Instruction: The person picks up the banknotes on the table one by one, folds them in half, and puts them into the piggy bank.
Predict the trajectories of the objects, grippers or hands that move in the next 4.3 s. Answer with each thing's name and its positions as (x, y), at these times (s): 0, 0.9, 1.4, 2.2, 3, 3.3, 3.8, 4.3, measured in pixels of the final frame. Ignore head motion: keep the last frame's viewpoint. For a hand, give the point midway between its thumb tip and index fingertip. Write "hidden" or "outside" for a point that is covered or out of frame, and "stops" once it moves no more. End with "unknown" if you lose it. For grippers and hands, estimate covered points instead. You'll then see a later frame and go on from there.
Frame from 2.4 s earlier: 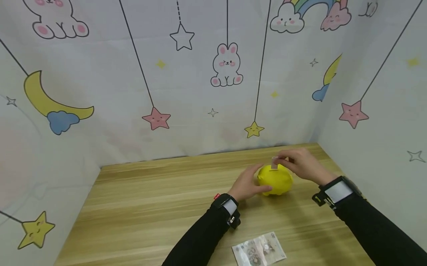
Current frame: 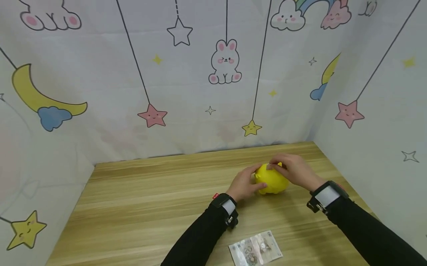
left hand: (260, 173) (260, 172) (260, 172) (226, 178) (208, 201) (205, 204) (202, 207) (203, 208)
right hand: (266, 166) (266, 173) (266, 173) (246, 193) (250, 234) (255, 236) (256, 239) (259, 239)

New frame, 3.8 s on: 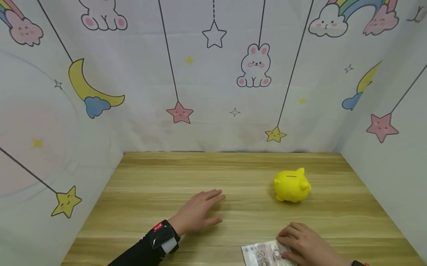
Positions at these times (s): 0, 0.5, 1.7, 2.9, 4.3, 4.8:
pale brown banknote: (269, 255) (270, 255) (270, 254) (255, 205) (239, 182) (237, 180)
left hand: (220, 205) (220, 207) (221, 206) (222, 198) (216, 177) (214, 174)
right hand: (272, 245) (274, 247) (274, 245) (262, 197) (244, 188) (243, 186)

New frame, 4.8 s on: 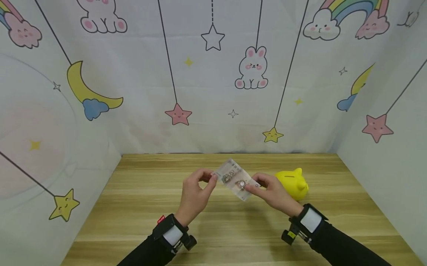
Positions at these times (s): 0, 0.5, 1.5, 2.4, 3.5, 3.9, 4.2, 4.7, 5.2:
pale brown banknote: (236, 180) (233, 171) (238, 175) (237, 177) (237, 181) (237, 184) (233, 189) (230, 191) (228, 191)
left hand: (213, 175) (210, 169) (216, 177) (224, 181) (225, 188) (223, 178) (223, 172) (223, 182) (221, 182)
right hand: (242, 186) (247, 175) (246, 175) (240, 173) (240, 176) (240, 180) (237, 186) stops

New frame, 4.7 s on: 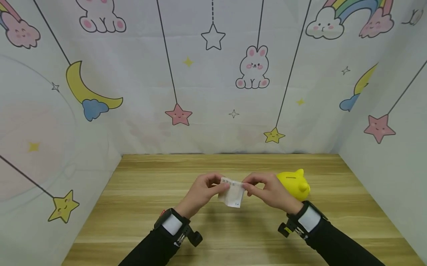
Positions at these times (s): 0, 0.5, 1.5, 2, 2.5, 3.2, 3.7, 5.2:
pale brown banknote: (232, 192) (230, 192) (232, 188) (234, 187) (235, 184) (236, 182) (235, 182) (240, 178)
right hand: (238, 186) (237, 185) (238, 181) (240, 180) (241, 177) (243, 177) (242, 177) (240, 174)

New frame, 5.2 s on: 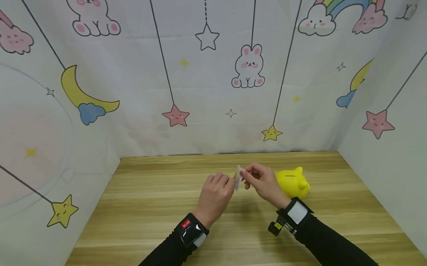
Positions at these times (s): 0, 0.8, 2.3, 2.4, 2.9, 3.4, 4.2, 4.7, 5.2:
left hand: (228, 182) (229, 181) (231, 170) (231, 171) (231, 172) (231, 173) (229, 179) stops

